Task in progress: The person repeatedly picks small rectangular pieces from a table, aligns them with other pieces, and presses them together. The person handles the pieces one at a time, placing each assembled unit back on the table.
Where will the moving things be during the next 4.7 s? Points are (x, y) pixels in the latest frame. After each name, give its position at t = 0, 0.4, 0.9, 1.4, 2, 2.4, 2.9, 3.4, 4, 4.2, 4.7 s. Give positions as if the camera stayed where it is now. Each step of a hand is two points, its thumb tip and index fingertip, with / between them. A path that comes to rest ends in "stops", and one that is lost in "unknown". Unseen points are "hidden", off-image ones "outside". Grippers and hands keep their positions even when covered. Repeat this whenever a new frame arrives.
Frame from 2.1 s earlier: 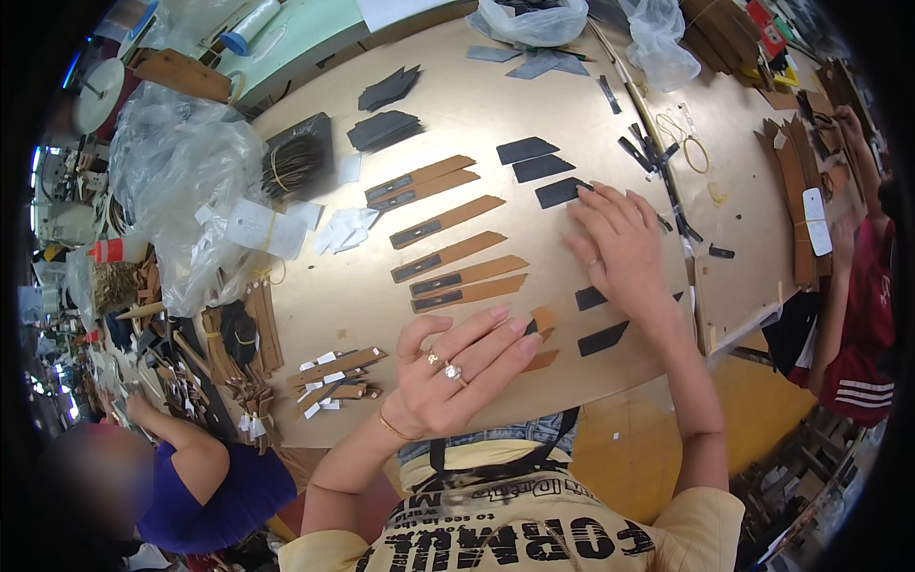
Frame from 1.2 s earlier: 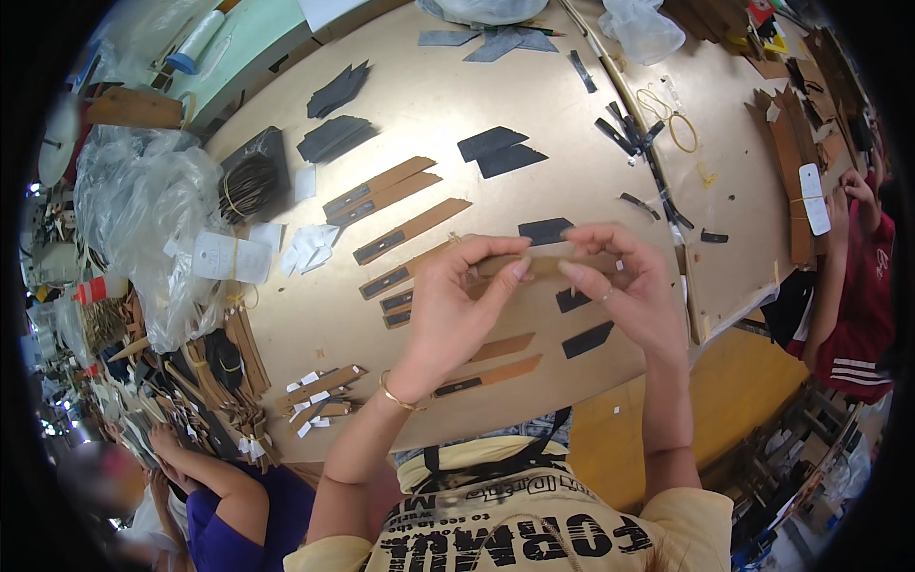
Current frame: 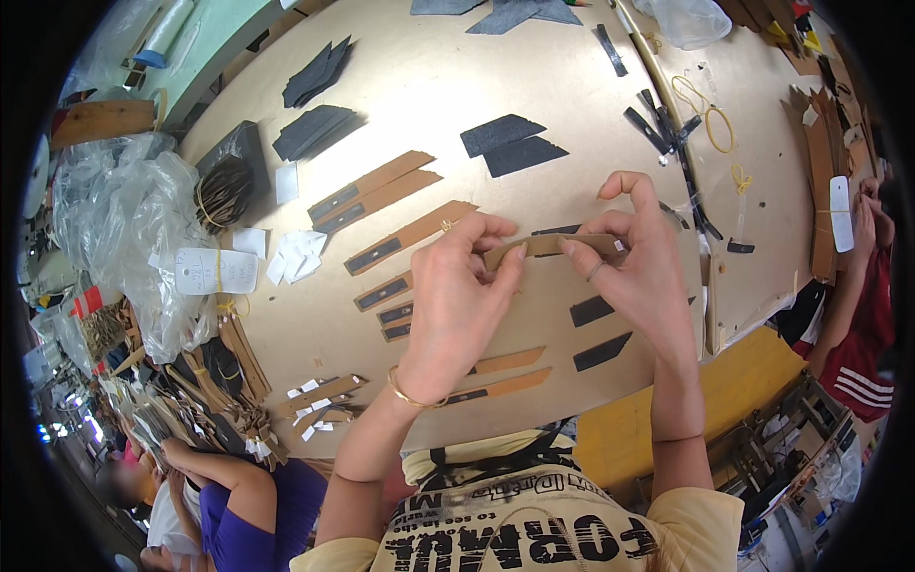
brown leather strip: (548, 246) (553, 244) (549, 244) (546, 242) (538, 240) (559, 229) (566, 230) (568, 225) (563, 226) (564, 225) (540, 240)
left hand: (515, 253)/(506, 237) (516, 277)/(525, 243) (510, 294)/(519, 242) (510, 295)/(519, 242) (513, 255)/(519, 220) (527, 273)/(540, 236) (480, 269)/(480, 236) (298, 271)/(293, 260) (504, 243)/(520, 233) (502, 245)/(518, 234) (486, 236)/(509, 218)
right hand: (572, 243)/(601, 195) (584, 248)/(620, 187) (603, 243)/(633, 201) (603, 237)/(629, 207) (552, 272)/(554, 225) (574, 234)/(580, 211) (585, 227)/(590, 208) (587, 224)/(588, 205) (577, 220)/(578, 202) (577, 223)/(576, 201) (569, 288)/(552, 239)

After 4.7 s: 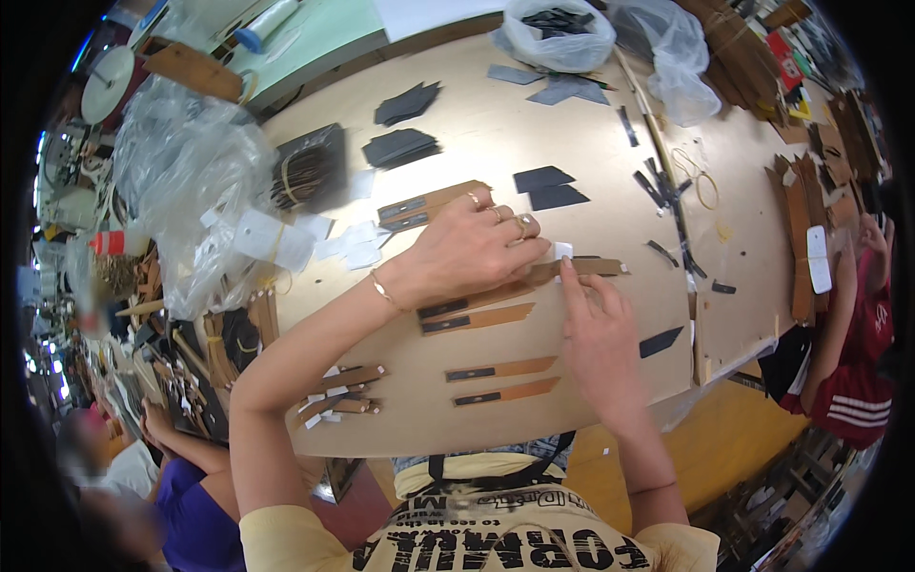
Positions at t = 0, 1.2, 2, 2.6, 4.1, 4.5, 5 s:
brown leather strip: (560, 269) (370, 375) (349, 376) stops
small white label: (562, 253) (392, 348) hidden hidden hidden hidden hidden
brown leather strip: (453, 282) (453, 282) (453, 282) (456, 273) (582, 336) (588, 334) (588, 332)
small white label: hidden hidden (381, 258) hidden (525, 347) (533, 362) (539, 361)
left hand: (520, 257)/(541, 243) (268, 322)/(261, 307) (369, 275)/(379, 265) (384, 292)/(390, 280) (560, 348)/(561, 326) (557, 352)/(569, 336) (557, 351)/(576, 333)
right hand: (579, 313)/(570, 269) (419, 365)/(425, 347) (575, 283)/(580, 274) (504, 276)/(478, 258) (611, 332)/(619, 292) (609, 327)/(618, 286) (610, 321)/(626, 285)

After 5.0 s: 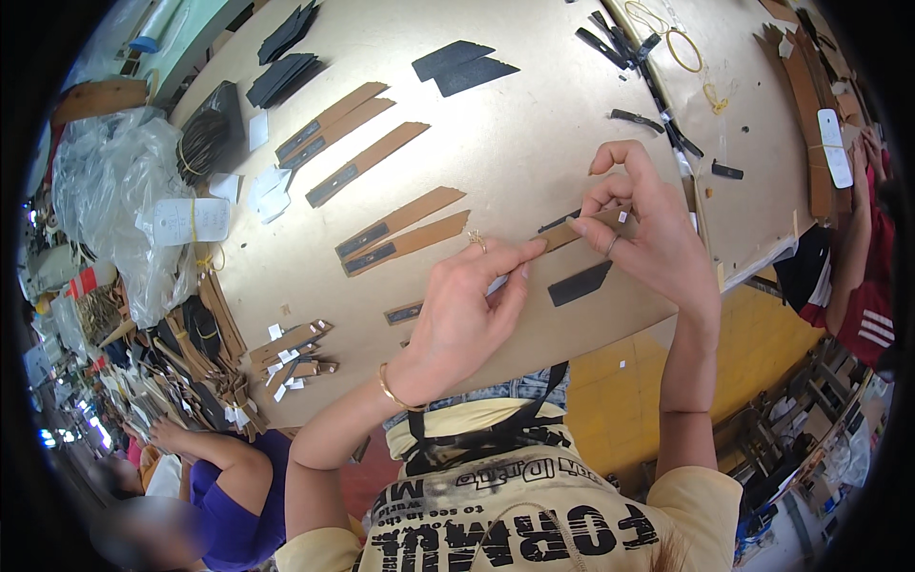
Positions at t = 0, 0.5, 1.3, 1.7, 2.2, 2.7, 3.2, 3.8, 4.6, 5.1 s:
brown leather strip: (550, 240) (551, 237) (549, 249) (555, 234) (552, 235) (560, 227) (561, 221) (560, 224) (569, 218) (568, 221)
small white label: (496, 285) hidden hidden hidden hidden hidden hidden hidden (541, 241) (545, 236)
left hand: (518, 269)/(539, 243) (518, 271)/(541, 242) (518, 297)/(530, 239) (516, 293)/(534, 239) (518, 290)/(534, 239) (526, 270)/(540, 235) (534, 244)/(535, 228) (537, 244)/(529, 233) (528, 229)/(528, 190) (530, 229)/(523, 201)
right hand: (583, 221)/(595, 172) (581, 221)/(599, 179) (565, 281)/(573, 254) (610, 212)/(637, 179) (613, 216)/(619, 201) (566, 278)/(564, 236) (570, 235)/(579, 235) (578, 228)/(585, 228) (587, 217)/(593, 218) (587, 216)/(591, 219)

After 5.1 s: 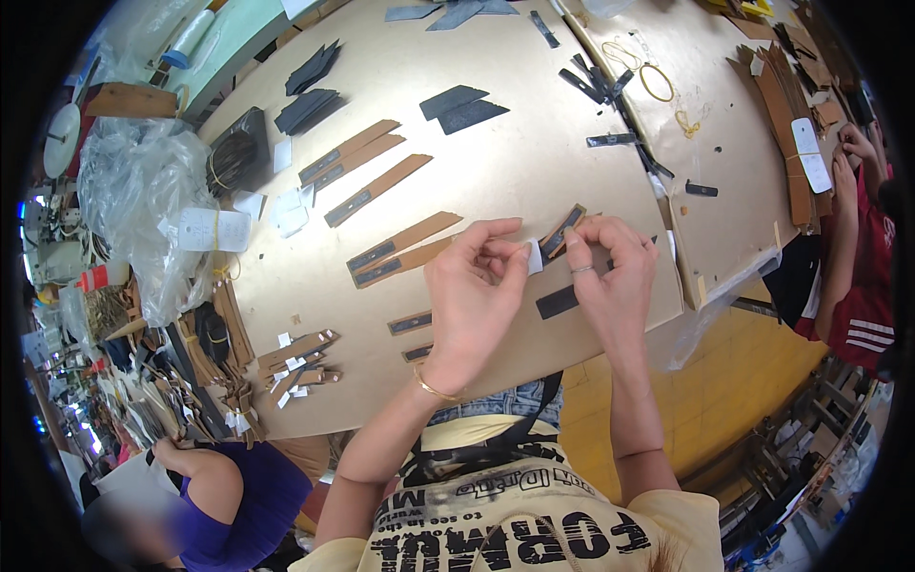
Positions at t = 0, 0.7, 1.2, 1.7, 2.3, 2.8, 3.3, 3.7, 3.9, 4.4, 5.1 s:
brown leather strip: (553, 242) (554, 248) (552, 245) (496, 274) (373, 316) (296, 342) stops
small white label: (533, 256) (541, 257) (543, 248) (505, 260) (367, 309) (289, 337) stops
brown leather strip: (415, 322) (415, 322) (415, 322) (415, 322) (415, 322) (450, 310) (502, 338) (570, 309) (481, 238) (431, 233) (475, 156)
black angled patch: (472, 117) (472, 117) (472, 117) (472, 117) (472, 117) (472, 117) (472, 117) (472, 117) (472, 117) (500, 148) (479, 130)
left hand: (520, 250)/(514, 226) (531, 245)/(515, 256) (523, 285)/(533, 250) (344, 370)/(311, 343) (359, 289)/(352, 270) (422, 320)/(426, 300) (482, 345)/(492, 325) (536, 319)/(538, 300) (463, 254)/(464, 241) (411, 267)/(415, 256) (457, 169)/(459, 169)
right hand: (571, 238)/(575, 241) (564, 279)/(559, 257) (573, 263)/(566, 224) (531, 275)/(538, 256) (435, 308)/(436, 287) (508, 311)/(513, 283) (540, 341)/(537, 312) (596, 295)/(595, 281) (517, 225)/(515, 196) (492, 234)/(499, 174) (505, 165)/(511, 123)

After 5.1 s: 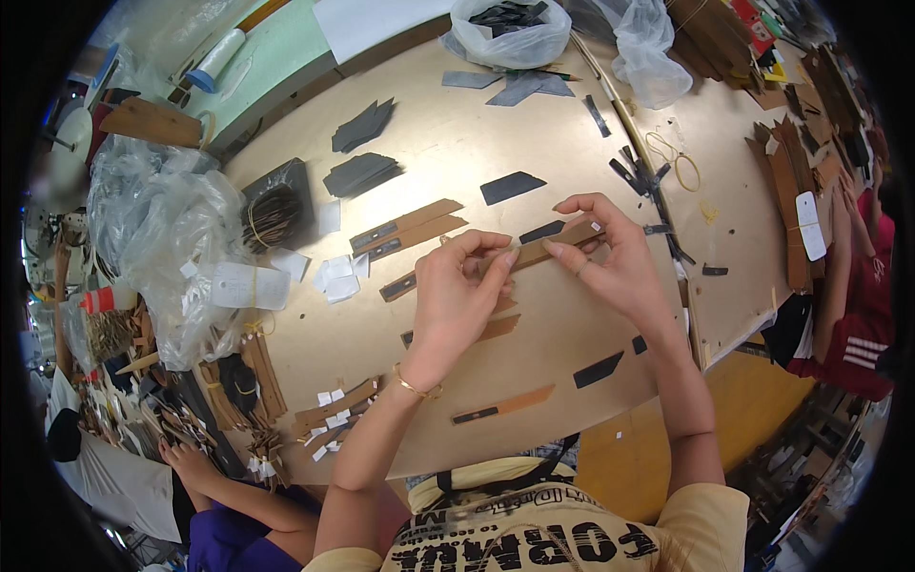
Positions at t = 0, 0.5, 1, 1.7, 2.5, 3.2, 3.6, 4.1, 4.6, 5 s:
left hand: (511, 253)/(509, 250) (509, 255)/(503, 254) (508, 256)/(504, 255) (516, 273)/(522, 247) (516, 272)/(521, 246) (512, 279)/(518, 248) (511, 279)/(515, 251) (514, 275)/(521, 246) (513, 275)/(520, 248) (516, 246)/(517, 233)
right hand: (554, 251)/(561, 211) (554, 243)/(570, 208) (552, 243)/(574, 213) (557, 247)/(581, 210) (579, 234)/(606, 201) (569, 275)/(562, 280) (582, 238)/(610, 214) (577, 239)/(577, 220) (586, 259)/(571, 231) (547, 274)/(535, 229)

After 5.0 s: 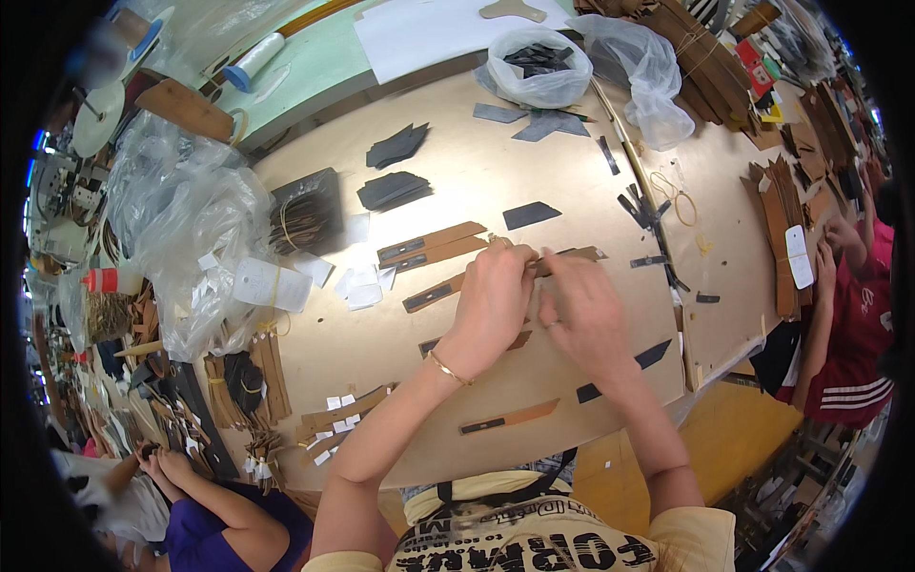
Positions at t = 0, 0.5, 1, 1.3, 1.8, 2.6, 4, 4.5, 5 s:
brown leather strip: (545, 265) (558, 257) (569, 255) (563, 255) (566, 247) (557, 256) (563, 247) (553, 237) (350, 401)
small white label: hidden hidden hidden hidden (432, 254) (534, 263) hidden hidden hidden
left hand: (530, 269)/(531, 257) (541, 277)/(539, 263) (537, 287)/(536, 266) (412, 276)/(410, 246) (427, 263)/(424, 255) (524, 259)/(514, 257) (527, 276)/(519, 262) (488, 312)/(474, 261) (232, 461)/(219, 449)
right hand: (556, 296)/(549, 254) (561, 261)/(563, 226) (569, 254)/(570, 237) (573, 253)/(572, 238) (575, 240)/(575, 230) (562, 251)/(563, 236) (568, 264)/(564, 241) (580, 237)/(591, 230) (374, 403)/(372, 385)

